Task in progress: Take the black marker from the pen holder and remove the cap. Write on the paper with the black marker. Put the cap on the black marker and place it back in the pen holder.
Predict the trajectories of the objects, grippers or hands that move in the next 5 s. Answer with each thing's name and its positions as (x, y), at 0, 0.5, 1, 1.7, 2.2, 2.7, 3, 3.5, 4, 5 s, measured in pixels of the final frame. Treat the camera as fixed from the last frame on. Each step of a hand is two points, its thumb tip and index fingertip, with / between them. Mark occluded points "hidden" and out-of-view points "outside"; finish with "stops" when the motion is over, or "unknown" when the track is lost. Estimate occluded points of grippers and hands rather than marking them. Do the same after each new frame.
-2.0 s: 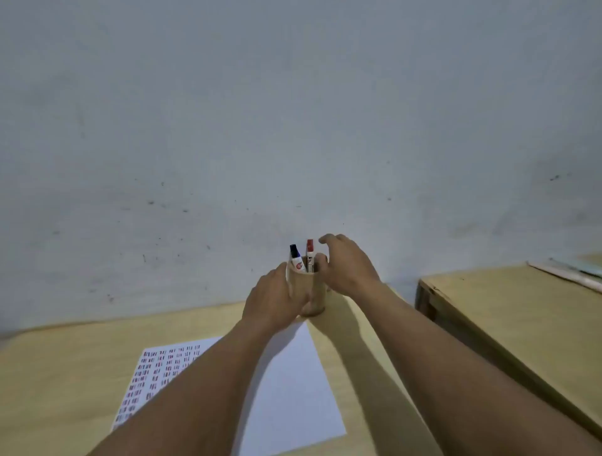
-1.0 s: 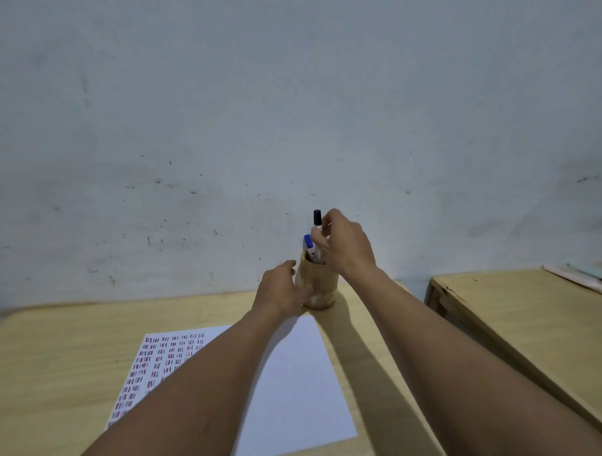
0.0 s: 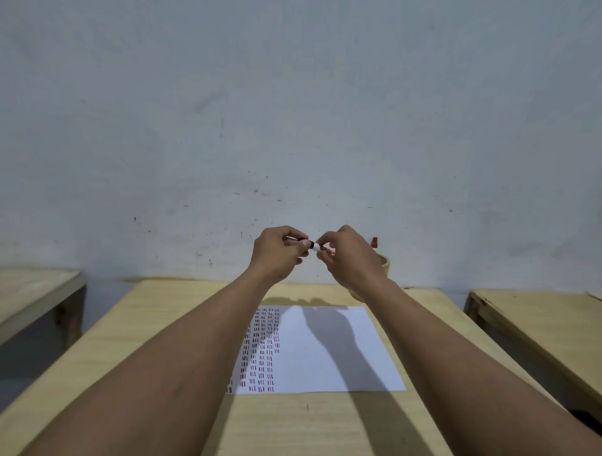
black marker: (325, 250) (320, 247) (306, 250) (294, 277) (297, 309) (296, 320) (295, 321) (301, 304) (296, 293) (329, 255)
black marker cap: (309, 244) (289, 246) (265, 253) (220, 309) (221, 312) (221, 312) (221, 312) (221, 312) (230, 306) (291, 256)
left hand: (306, 243)/(307, 242) (287, 250)/(288, 243) (259, 248)/(262, 252) (221, 312)/(222, 297) (212, 331)/(217, 322) (217, 336)/(218, 317) (217, 337)/(218, 318) (213, 316)/(208, 306) (223, 301)/(231, 301) (287, 253)/(291, 255)
right hand: (320, 245)/(317, 244) (303, 244)/(311, 242) (285, 247)/(283, 252) (271, 284)/(267, 288) (279, 319)/(285, 328) (280, 333)/(290, 342) (278, 336)/(292, 343) (274, 311)/(283, 315) (281, 299)/(277, 302) (313, 250)/(310, 256)

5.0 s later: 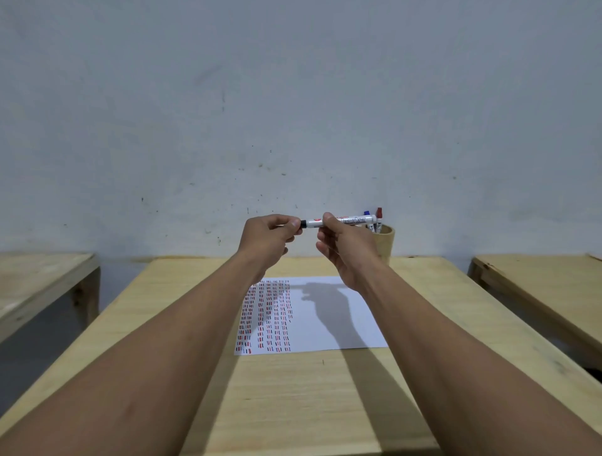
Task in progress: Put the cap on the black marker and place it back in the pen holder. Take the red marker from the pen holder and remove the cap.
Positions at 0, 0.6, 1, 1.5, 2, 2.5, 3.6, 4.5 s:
black marker: (339, 221) (359, 212) (393, 199) (376, 220) (372, 225) stops
black marker cap: (302, 224) (345, 198) (392, 170) (378, 203) (373, 214) stops
red marker: (378, 226) (378, 226) (378, 226) (378, 226) (378, 224) (390, 211) (322, 205) (317, 228)
red marker cap: (379, 212) (379, 212) (379, 212) (379, 212) (378, 212) (392, 189) (308, 200) hidden
left hand: (298, 221)/(301, 223) (333, 185)/(338, 194) (366, 236)/(352, 224) (382, 243)/(369, 239) (384, 249)/(368, 237) (384, 246)/(363, 233) (305, 198)/(307, 199) (250, 254)/(246, 249)
right hand: (323, 218)/(321, 224) (362, 216)/(360, 220) (390, 191)/(387, 199) (376, 222)/(378, 228) (383, 228)/(381, 227) (390, 201)/(394, 201) (329, 200)/(337, 201) (289, 232)/(289, 237)

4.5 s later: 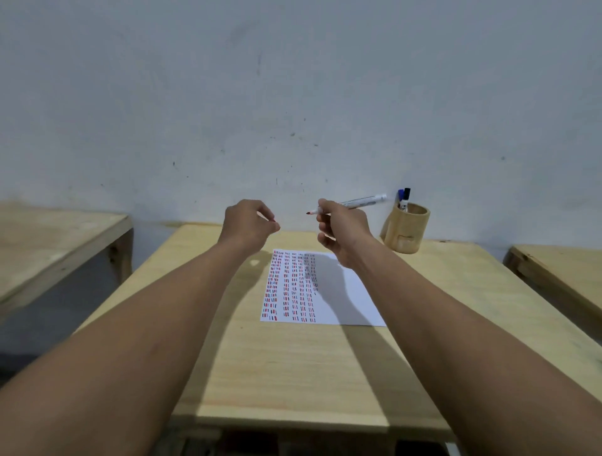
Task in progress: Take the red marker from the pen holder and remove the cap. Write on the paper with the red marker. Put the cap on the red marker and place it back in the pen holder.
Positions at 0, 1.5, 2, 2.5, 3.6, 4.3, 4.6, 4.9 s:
red marker: (348, 204) (341, 265) (348, 259) (353, 237) (385, 197) (421, 177) (441, 174) (421, 190)
red marker cap: hidden (259, 258) (259, 258) hidden (347, 197) (416, 151) (448, 144) (429, 164)
left hand: (277, 227)/(273, 221) (254, 274)/(257, 267) (253, 270)/(251, 260) (259, 252)/(266, 251) (341, 190)/(345, 195) (377, 174)/(381, 174) (410, 219)/(386, 199) (421, 233)/(396, 211)
right hand: (319, 206)/(318, 212) (322, 278)/(330, 287) (324, 267)/(329, 276) (335, 240)/(331, 245) (370, 191)/(368, 197) (420, 171)/(415, 178) (442, 164)/(434, 172) (423, 181)/(423, 180)

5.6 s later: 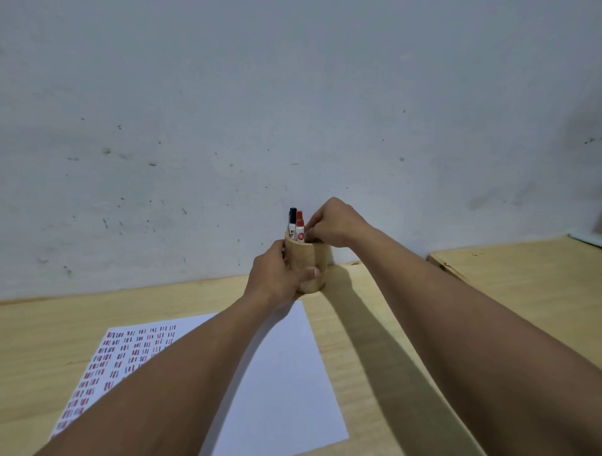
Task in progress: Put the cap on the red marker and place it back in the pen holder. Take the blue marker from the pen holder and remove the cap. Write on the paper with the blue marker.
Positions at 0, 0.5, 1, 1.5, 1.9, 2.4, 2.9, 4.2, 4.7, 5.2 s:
blue marker: hidden (310, 224) (307, 192) (225, 224) (216, 209) (186, 241) (160, 269) (191, 362) (190, 364) (200, 318)
blue marker cap: (298, 208) (305, 202) (300, 153) (202, 218) (147, 212) (95, 255) hidden (69, 364) (69, 364) (71, 355)
left hand: (320, 270)/(297, 247) (319, 267)/(297, 244) (270, 246)/(252, 216) (193, 215)/(201, 209) (144, 209)/(154, 210) (85, 245)/(88, 251) (51, 350)/(60, 335) (34, 410)/(60, 375) (34, 411)/(61, 380) (72, 359)/(86, 334)
right hand: (310, 235)/(308, 237) (308, 225)/(312, 229) (301, 181)/(308, 182) (238, 231)/(229, 226) (175, 207)/(191, 255) (148, 238)/(135, 253) (123, 285)/(120, 298) (161, 386)/(170, 410) (161, 386)/(168, 409) (156, 324)/(162, 341)

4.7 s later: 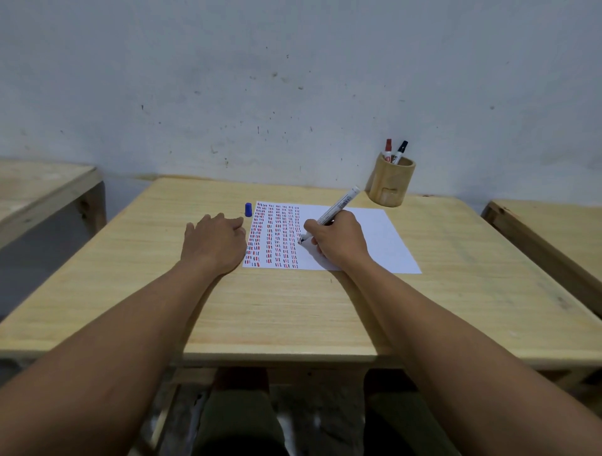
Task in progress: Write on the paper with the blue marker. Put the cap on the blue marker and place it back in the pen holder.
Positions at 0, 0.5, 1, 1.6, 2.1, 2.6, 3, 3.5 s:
blue marker: (330, 214) (339, 189) (344, 171) (359, 158) (360, 154) (381, 144) (417, 135) (408, 150)
blue marker cap: (248, 210) (247, 206) (283, 174) (319, 158) (326, 144) (373, 121) (433, 101) (413, 128)
left hand: (238, 226)/(240, 220) (251, 206)/(252, 197) (278, 168)/(283, 170) (313, 151)/(317, 154) (332, 145)/(334, 138) (367, 121)/(374, 110) (389, 164)/(374, 149) (397, 184)/(386, 168)
right hand: (311, 224)/(316, 236) (313, 187)/(312, 200) (325, 170)/(323, 175) (339, 151)/(335, 159) (346, 143)/(360, 156) (379, 145)/(380, 147) (424, 120)/(425, 117) (408, 147)/(407, 149)

